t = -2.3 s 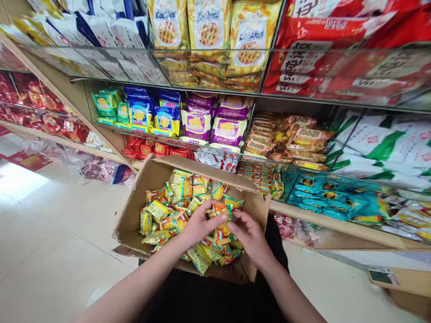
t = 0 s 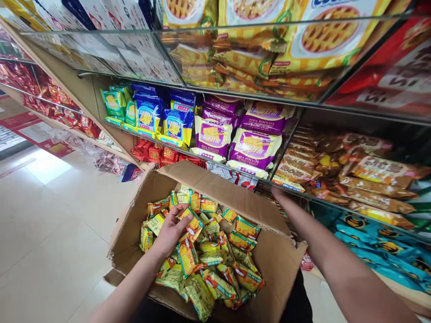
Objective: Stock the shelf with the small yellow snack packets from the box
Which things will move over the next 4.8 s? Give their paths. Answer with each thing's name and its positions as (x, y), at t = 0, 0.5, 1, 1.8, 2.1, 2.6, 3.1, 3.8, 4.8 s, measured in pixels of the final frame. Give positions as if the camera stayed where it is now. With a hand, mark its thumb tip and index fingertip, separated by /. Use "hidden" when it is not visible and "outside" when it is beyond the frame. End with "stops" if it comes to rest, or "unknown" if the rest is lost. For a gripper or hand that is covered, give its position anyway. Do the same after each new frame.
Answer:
yellow-orange snack packet: (192, 224) (191, 226) (193, 228) (251, 271) (259, 273) (253, 279) (276, 308) hidden hidden
yellow-orange snack packet: hidden hidden hidden hidden hidden hidden hidden (199, 229) (179, 229)
left hand: (194, 216)/(188, 207) (193, 218)/(188, 209) (194, 223)/(191, 209) (241, 253)/(251, 258) (246, 255)/(257, 261) (259, 285)/(249, 262) outside/(279, 274) (195, 237)/(191, 216) (173, 230)/(171, 222)

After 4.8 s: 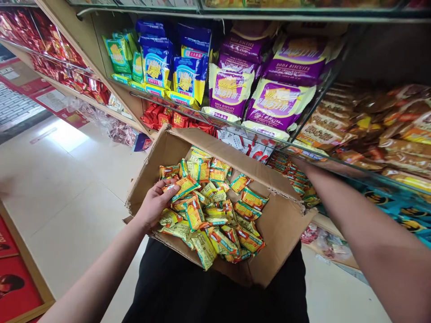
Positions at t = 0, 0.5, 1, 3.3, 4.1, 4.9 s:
yellow-orange snack packet: (185, 188) (186, 186) (202, 188) (204, 191) (254, 245) (292, 164)
left hand: (180, 187)/(178, 182) (181, 186)/(179, 178) (197, 195)/(193, 180) (202, 185)/(204, 182) (252, 273)/(244, 261) (197, 199)/(201, 196)

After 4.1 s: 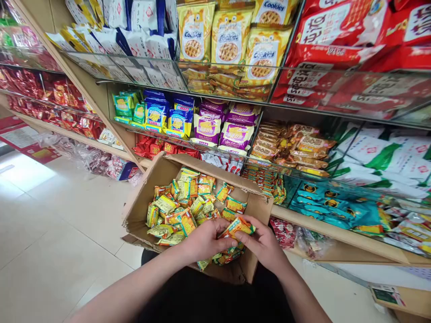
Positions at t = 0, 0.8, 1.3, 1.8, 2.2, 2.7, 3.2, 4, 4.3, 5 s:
yellow-orange snack packet: (237, 228) (260, 175) hidden hidden hidden hidden hidden hidden hidden hidden
yellow-orange snack packet: hidden hidden hidden (190, 183) (187, 179) (228, 216) (280, 198) hidden hidden hidden
left hand: (238, 245)/(232, 242) (192, 209)/(194, 207) (193, 208)/(196, 208) (193, 187)/(190, 178) (195, 187)/(186, 178) (222, 203)/(217, 204) (204, 217)/(205, 214) (208, 216)/(211, 217) (208, 216)/(211, 218) (213, 223)/(215, 221)
right hand: (238, 233)/(238, 214) (261, 177)/(263, 174) unknown

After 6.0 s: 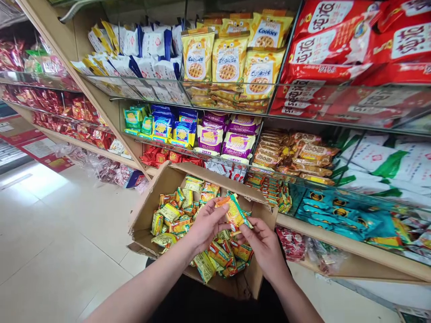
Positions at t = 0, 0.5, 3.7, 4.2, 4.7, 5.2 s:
yellow-orange snack packet: (234, 213) (250, 248) hidden hidden hidden hidden
yellow-orange snack packet: hidden (210, 189) (210, 189) (210, 189) (212, 191) (241, 232)
left hand: (228, 207)/(226, 203) (252, 254)/(252, 226) (205, 220)/(208, 218) (205, 220)/(208, 219) (210, 203)/(211, 193) (238, 243)/(244, 229)
right hand: (240, 228)/(239, 224) (257, 231)/(253, 237) unknown

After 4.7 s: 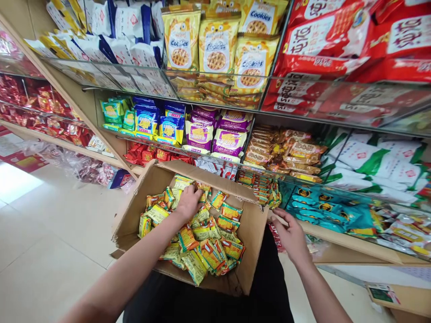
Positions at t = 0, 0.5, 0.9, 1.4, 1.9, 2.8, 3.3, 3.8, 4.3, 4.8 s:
yellow-orange snack packet: (203, 191) (233, 235) (237, 234) (251, 227) (256, 182) hidden hidden hidden hidden hidden
yellow-orange snack packet: hidden hidden (219, 201) (219, 201) (219, 201) (219, 201) (219, 201) (217, 206) (214, 213) (221, 228)
left hand: (201, 203)/(203, 193) (230, 246)/(236, 231) (231, 222)/(227, 229) (226, 215)/(227, 210) (197, 181)/(201, 180) (195, 183)/(199, 180) (195, 182)/(198, 180) (196, 185)/(199, 182) (199, 195)/(204, 183) (211, 213)/(219, 227)
right hand: (274, 216)/(274, 211) (229, 237)/(231, 223) (253, 222)/(241, 218) (268, 231)/(265, 221) (259, 185)/(260, 180) (249, 184)/(252, 179) (251, 216)/(248, 213) (221, 203)/(216, 197) (220, 213)/(224, 210) (236, 221)/(234, 230)

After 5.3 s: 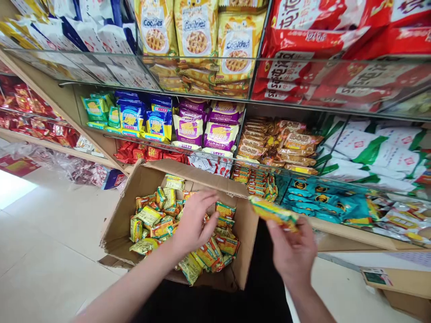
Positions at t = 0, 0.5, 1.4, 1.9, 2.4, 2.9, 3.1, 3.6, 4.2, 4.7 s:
yellow-orange snack packet: (273, 213) (248, 177) hidden hidden hidden hidden hidden hidden hidden hidden
yellow-orange snack packet: hidden hidden hidden hidden hidden (225, 228) (221, 220) (232, 227) (234, 230) (234, 238)
yellow-orange snack packet: hidden hidden hidden hidden hidden hidden (207, 222) (203, 237) (205, 255) (211, 264)
open cardboard box of snacks: (182, 224) (183, 224) (184, 224) (183, 226) (180, 233) stops
left hand: (217, 212)/(221, 198) (215, 196)/(213, 186) (214, 196)/(213, 187) (212, 197)/(217, 186) (237, 259)/(236, 240) (230, 239)/(224, 225) (211, 215)/(207, 213) (207, 227)/(209, 218) (215, 230)/(222, 233) (223, 232)/(230, 231)
right hand: (268, 222)/(278, 216) (251, 183)/(249, 174) (242, 181)/(241, 175) (259, 198)/(259, 198) (252, 240)/(249, 239) (247, 245)/(246, 239) (259, 235)/(258, 235) (236, 227)/(236, 218) (248, 232)/(240, 219) (238, 252)/(244, 226)

